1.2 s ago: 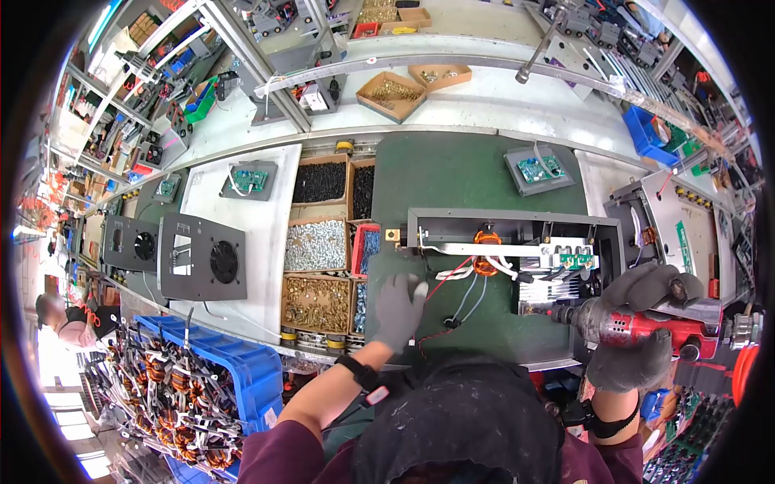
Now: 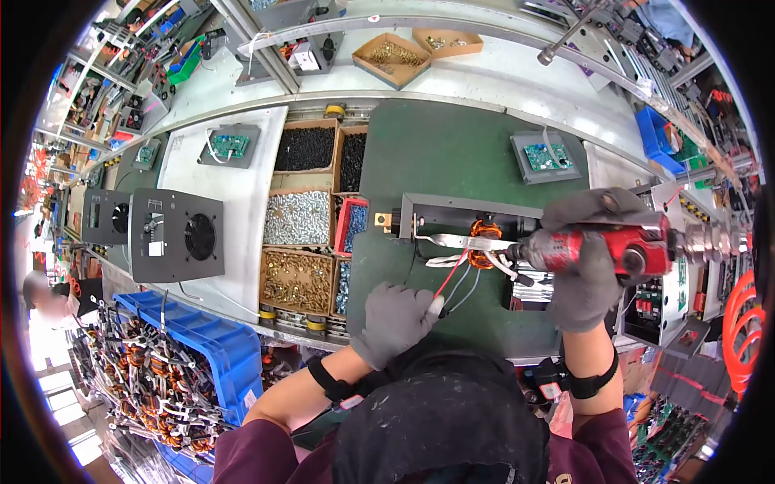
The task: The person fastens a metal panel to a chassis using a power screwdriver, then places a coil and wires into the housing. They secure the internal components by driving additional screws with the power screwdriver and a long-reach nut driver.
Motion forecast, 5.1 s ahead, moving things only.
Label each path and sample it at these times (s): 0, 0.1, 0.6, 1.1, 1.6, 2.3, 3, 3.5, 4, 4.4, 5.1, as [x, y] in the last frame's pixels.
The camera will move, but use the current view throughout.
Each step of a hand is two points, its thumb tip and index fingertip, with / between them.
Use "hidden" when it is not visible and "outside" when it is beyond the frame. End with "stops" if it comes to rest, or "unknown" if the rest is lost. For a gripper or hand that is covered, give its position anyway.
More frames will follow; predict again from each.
red pneumatic screwdriver: [599, 248] [579, 226] [528, 209] [521, 219] [522, 233] [624, 389] [592, 400] stops
silver long-reach nut driver: [586, 17] [586, 17] [586, 17] [586, 17] [586, 17] [586, 17] [586, 17] outside [715, 118] [574, 243] [560, 247]
left hand: [437, 301]/[419, 308] [435, 304]/[417, 312] [433, 301]/[415, 310] [435, 305]/[417, 312] [434, 305]/[416, 309] [447, 285]/[445, 277] [446, 275]/[443, 250] [426, 244]/[404, 185] [413, 246]/[406, 179] [410, 240]/[408, 180] [409, 235]/[413, 181]
right hand: [592, 239]/[610, 192] [560, 216]/[579, 176] [499, 209]/[523, 168] [483, 215]/[502, 181] [471, 241]/[489, 204] [616, 378]/[626, 377] [687, 319]/[694, 302] outside unknown

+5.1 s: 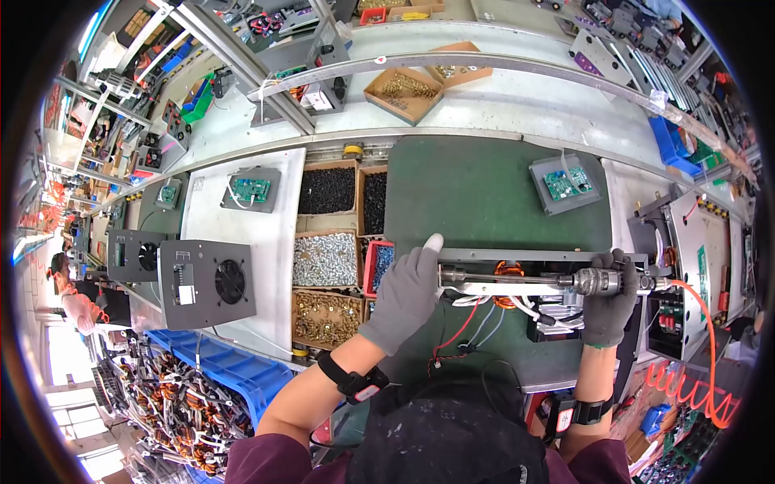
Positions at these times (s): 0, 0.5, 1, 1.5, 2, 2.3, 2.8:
silver long-reach nut driver: [581, 282] [690, 192] outside outside stops
gray metal chassis with coil and heatsink: [536, 294] [536, 294] [536, 294] [553, 273] [541, 258] [522, 276] [421, 298]
green work pallet: [496, 252] [496, 252] [496, 252] [499, 261] [489, 268] [479, 267] [429, 259]
left hand: [434, 285]/[435, 236] [438, 288]/[433, 238] [432, 290]/[433, 243] [439, 258]/[441, 203] [436, 253]/[426, 189] [430, 257]/[407, 208] [360, 353]/[368, 328]

